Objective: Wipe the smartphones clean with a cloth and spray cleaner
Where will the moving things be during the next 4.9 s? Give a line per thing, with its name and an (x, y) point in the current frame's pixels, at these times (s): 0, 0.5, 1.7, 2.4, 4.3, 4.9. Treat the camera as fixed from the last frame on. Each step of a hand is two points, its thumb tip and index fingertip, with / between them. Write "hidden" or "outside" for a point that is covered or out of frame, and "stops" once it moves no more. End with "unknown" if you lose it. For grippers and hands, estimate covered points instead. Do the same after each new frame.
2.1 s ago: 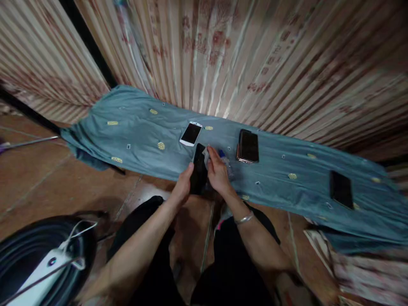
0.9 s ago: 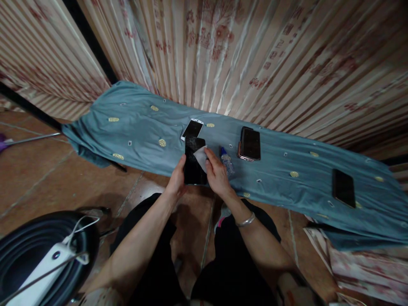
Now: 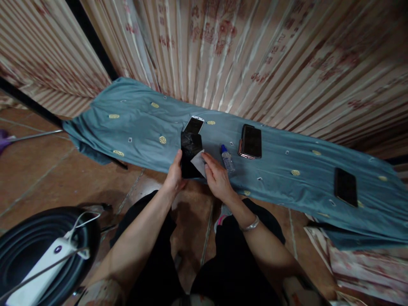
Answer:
smartphone with blue-purple back: (192, 156) (186, 152) (193, 157) (194, 157) (198, 165) (200, 168)
small grey cleaning cloth: (199, 163) (196, 170) (187, 172) (187, 169) (197, 154) (199, 154)
left hand: (183, 150)/(195, 150) (175, 146)/(192, 146) (176, 150)/(200, 152) (179, 149)/(191, 162) (192, 156)/(200, 151) (195, 159)/(203, 155)
right hand: (206, 166)/(199, 153) (201, 172)/(194, 163) (190, 171)/(180, 165) (190, 168)/(181, 160) (204, 157)/(196, 145) (207, 159)/(198, 145)

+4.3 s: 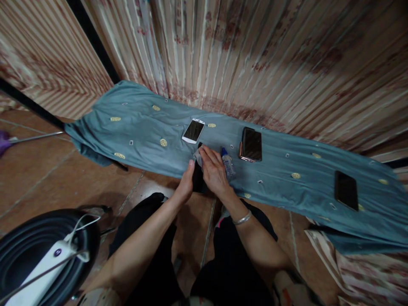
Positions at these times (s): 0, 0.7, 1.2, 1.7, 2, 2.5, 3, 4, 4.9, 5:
smartphone with blue-purple back: (198, 168) (201, 171) (200, 170) (200, 167) (200, 165) (194, 162) (185, 155) (187, 158) (198, 168) (194, 169)
small grey cleaning cloth: (198, 157) (199, 157) (199, 157) (210, 155) (209, 157) (201, 164) (194, 176) (186, 176) (192, 166) (187, 168)
right hand: (205, 161)/(197, 148) (207, 162)/(199, 148) (207, 162)/(199, 148) (211, 157)/(207, 146) (210, 158)/(207, 147) (205, 164)/(201, 154) (197, 177)/(193, 165) (189, 178)/(181, 173) (199, 168)/(190, 156) (195, 170)/(185, 157)

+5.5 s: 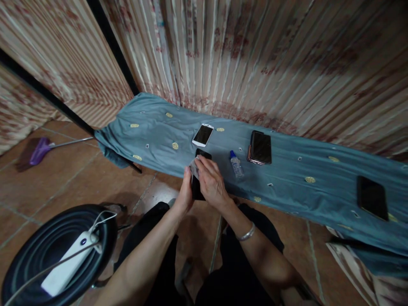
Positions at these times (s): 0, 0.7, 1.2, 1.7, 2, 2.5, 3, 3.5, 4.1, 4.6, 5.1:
smartphone with blue-purple back: (200, 175) (198, 182) (205, 170) (211, 165) (207, 164) (204, 164) (204, 162) (196, 158) (191, 155) (191, 155) (195, 156)
small grey cleaning cloth: (194, 167) (194, 158) (209, 155) (218, 154) (213, 155) (210, 158) (209, 157) (203, 164) (201, 170) (199, 169) (192, 171)
left hand: (189, 165)/(203, 162) (194, 172)/(202, 174) (201, 162)/(208, 168) (205, 158)/(214, 160) (201, 156)/(209, 156) (197, 157)/(207, 156) (196, 156)/(206, 155) (188, 152)/(198, 151) (181, 150)/(192, 148) (180, 150)/(199, 150) (180, 150)/(203, 150)
right hand: (200, 172)/(193, 159) (200, 160)/(192, 151) (212, 155)/(206, 147) (220, 152)/(216, 144) (216, 155)/(213, 147) (213, 158)/(210, 150) (213, 157)/(209, 149) (207, 162)/(202, 155) (202, 173)/(198, 162) (203, 172)/(198, 166) (195, 174)/(189, 167)

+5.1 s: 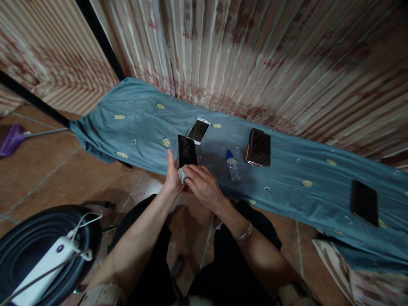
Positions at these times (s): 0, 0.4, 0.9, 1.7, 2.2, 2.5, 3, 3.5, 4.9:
smartphone with blue-purple back: (187, 156) (190, 157) (194, 162) (198, 170) (199, 174) (200, 174) (200, 172) (197, 171) (198, 174)
small grey cleaning cloth: (182, 174) (185, 169) (189, 163) (195, 152) (198, 154) (200, 153) (204, 154) (204, 156) (198, 158)
left hand: (169, 150)/(196, 150) (176, 150)/(195, 156) (184, 158)/(194, 159) (197, 162)/(203, 160) (200, 164)/(207, 167) (199, 165)/(207, 169) (197, 163)/(208, 168) (189, 164)/(203, 163) (193, 163)/(203, 158)
right hand: (186, 178)/(180, 170) (191, 177)/(179, 167) (191, 173)/(179, 161) (201, 163)/(193, 146) (205, 162)/(198, 144) (207, 161)/(201, 144) (209, 161)/(204, 144) (209, 162)/(203, 147) (205, 166)/(196, 150)

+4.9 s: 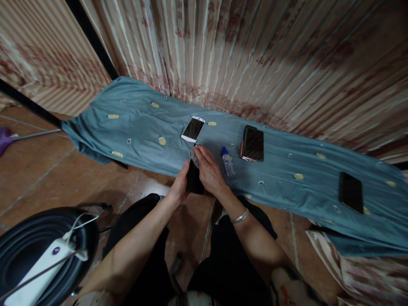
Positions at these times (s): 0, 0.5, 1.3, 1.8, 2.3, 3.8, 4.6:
smartphone with blue-purple back: (194, 171) (193, 170) (190, 161) (187, 155) (183, 156) (190, 161) (192, 161)
small grey cleaning cloth: (194, 156) (193, 157) (183, 169) (180, 172) (184, 171) (202, 165) (203, 163)
left hand: (189, 161)/(198, 155) (184, 159)/(198, 155) (174, 154)/(195, 154) (172, 153)/(194, 151) (168, 150)/(193, 150) (182, 154)/(187, 154) (205, 172)/(193, 152)
right hand: (200, 163)/(191, 148) (200, 164)/(190, 150) (190, 175)/(178, 162) (183, 180)/(173, 171) (189, 180)/(178, 170) (199, 162)/(198, 156) (200, 162)/(197, 154)

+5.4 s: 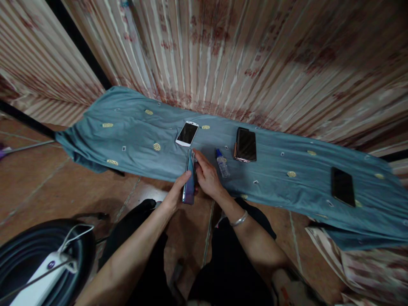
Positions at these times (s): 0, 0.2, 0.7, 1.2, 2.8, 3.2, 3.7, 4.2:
small grey cleaning cloth: (194, 158) (192, 161) (194, 162) (194, 162) (189, 164) (182, 173) (188, 171) (182, 180)
left hand: (191, 170)/(195, 180) (182, 163)/(198, 175) (185, 165)/(197, 172) (187, 164)/(196, 166) (186, 171)/(195, 164) (176, 168)/(188, 162) (177, 168)/(191, 161) (176, 167)/(189, 167)
right hand: (196, 165)/(191, 148) (195, 165)/(189, 150) (197, 166)/(191, 150) (196, 166)/(190, 154) (195, 174)/(186, 157) (189, 185)/(176, 169) (192, 179)/(183, 165) (189, 186)/(175, 173)

